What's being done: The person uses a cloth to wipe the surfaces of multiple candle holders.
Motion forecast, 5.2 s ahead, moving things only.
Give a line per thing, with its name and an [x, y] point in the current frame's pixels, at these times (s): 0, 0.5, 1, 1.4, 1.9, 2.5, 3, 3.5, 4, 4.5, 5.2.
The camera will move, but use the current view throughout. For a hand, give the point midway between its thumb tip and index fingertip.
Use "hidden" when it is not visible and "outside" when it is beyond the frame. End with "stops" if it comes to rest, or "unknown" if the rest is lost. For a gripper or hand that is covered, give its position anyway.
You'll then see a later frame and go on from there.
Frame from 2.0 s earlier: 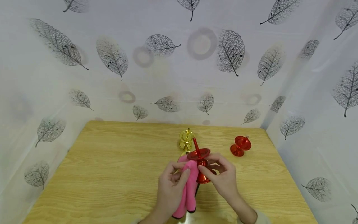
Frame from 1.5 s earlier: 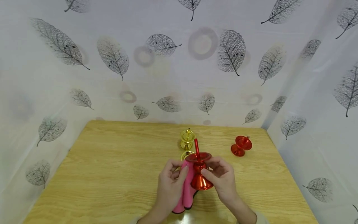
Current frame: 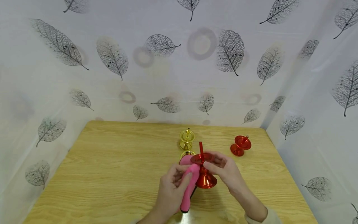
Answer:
pink cloth with black trim: [190, 183] [183, 184] [163, 183] [157, 179] stops
red metal candle holder: [204, 169] [211, 164] [215, 153] [213, 148] stops
left hand: [192, 172] [178, 170] [156, 167] [148, 163] stops
right hand: [205, 158] [213, 155] [219, 148] [216, 143] [215, 145] [215, 147] [226, 152] [245, 154] [243, 145] [243, 143] [247, 145]

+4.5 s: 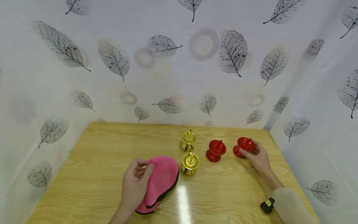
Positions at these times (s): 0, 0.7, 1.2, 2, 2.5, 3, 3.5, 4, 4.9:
pink cloth with black trim: [159, 182] [158, 181] [158, 181] [164, 183] [178, 185] [184, 176] [183, 173] [183, 179] [183, 185]
red metal candle holder: [243, 147] [249, 151] [244, 154] [217, 171] [206, 179] stops
left hand: [152, 164] [152, 164] [153, 164] [159, 167] [177, 175] [188, 181] [193, 184] [191, 186] [186, 182]
right hand: [246, 145] [250, 147] [242, 151] [210, 169] [197, 178] [194, 177] stops

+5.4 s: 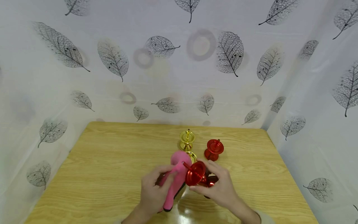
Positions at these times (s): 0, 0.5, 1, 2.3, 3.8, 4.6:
pink cloth with black trim: [176, 179] [180, 171] [181, 184] [175, 171] [176, 182] [175, 173]
red metal candle holder: [202, 177] [202, 175] [202, 179] [198, 184] stops
left hand: [177, 172] [191, 183] [186, 185] [190, 184] [187, 181] [189, 189]
right hand: [191, 174] [190, 172] [190, 177] [188, 184] [185, 184] [186, 188]

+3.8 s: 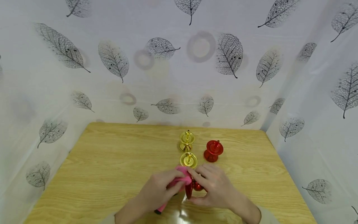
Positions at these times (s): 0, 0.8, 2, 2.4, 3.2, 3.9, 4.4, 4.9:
pink cloth with black trim: [176, 183] [175, 173] [170, 187] [171, 183] [179, 185] stops
red metal candle holder: [196, 185] [197, 186] [199, 181] [202, 174] [196, 171] [194, 169] stops
left hand: [187, 182] [189, 190] [175, 171] [169, 167] [176, 170] [184, 168] stops
right hand: [185, 185] [186, 188] [190, 184] [197, 170] [194, 166] stops

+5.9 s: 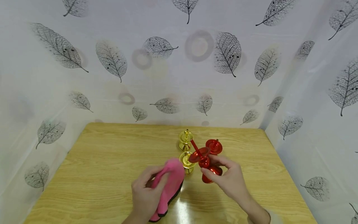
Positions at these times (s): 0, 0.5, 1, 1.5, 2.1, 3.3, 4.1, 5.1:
pink cloth with black trim: [169, 185] [154, 179] [155, 173] [168, 177] [181, 164] [179, 166] [175, 164] [165, 179]
red metal candle holder: [204, 162] [205, 170] [197, 179] [193, 180] [194, 175] [191, 179] [195, 178] [201, 171]
left hand: [168, 172] [154, 165] [161, 159] [181, 172] [184, 180] [180, 184] [181, 193] [165, 161]
right hand: [203, 165] [205, 171] [197, 179] [192, 179] [193, 177] [189, 180] [190, 176] [202, 171]

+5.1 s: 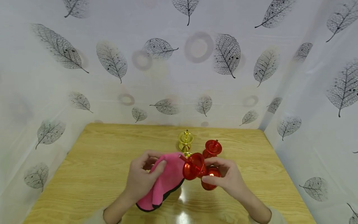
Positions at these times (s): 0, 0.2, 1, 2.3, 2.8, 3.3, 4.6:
pink cloth with black trim: [165, 179] [172, 177] [181, 181] [185, 183] [186, 181] [185, 184] [185, 185]
red metal candle holder: [201, 171] [201, 163] [195, 163] [198, 167] [200, 162] [198, 164] [198, 168]
left hand: [165, 161] [165, 160] [179, 162] [185, 165] stops
right hand: [202, 171] [204, 163] [197, 162] [199, 166] [199, 161] [204, 160] [201, 167]

